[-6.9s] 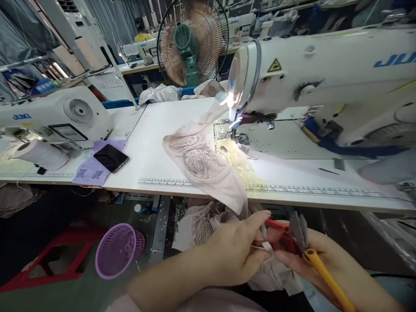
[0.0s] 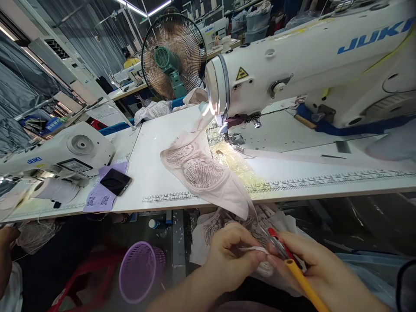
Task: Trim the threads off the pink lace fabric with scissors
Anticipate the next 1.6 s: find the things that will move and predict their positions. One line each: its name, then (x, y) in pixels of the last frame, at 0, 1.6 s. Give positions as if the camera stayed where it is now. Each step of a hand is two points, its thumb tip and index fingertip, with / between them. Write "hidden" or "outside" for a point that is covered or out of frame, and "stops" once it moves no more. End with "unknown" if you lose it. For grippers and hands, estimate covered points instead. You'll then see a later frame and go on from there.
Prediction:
pink lace bra piece: (265, 267) (242, 262)
left hand: (270, 255)/(259, 256) (183, 234)/(179, 238)

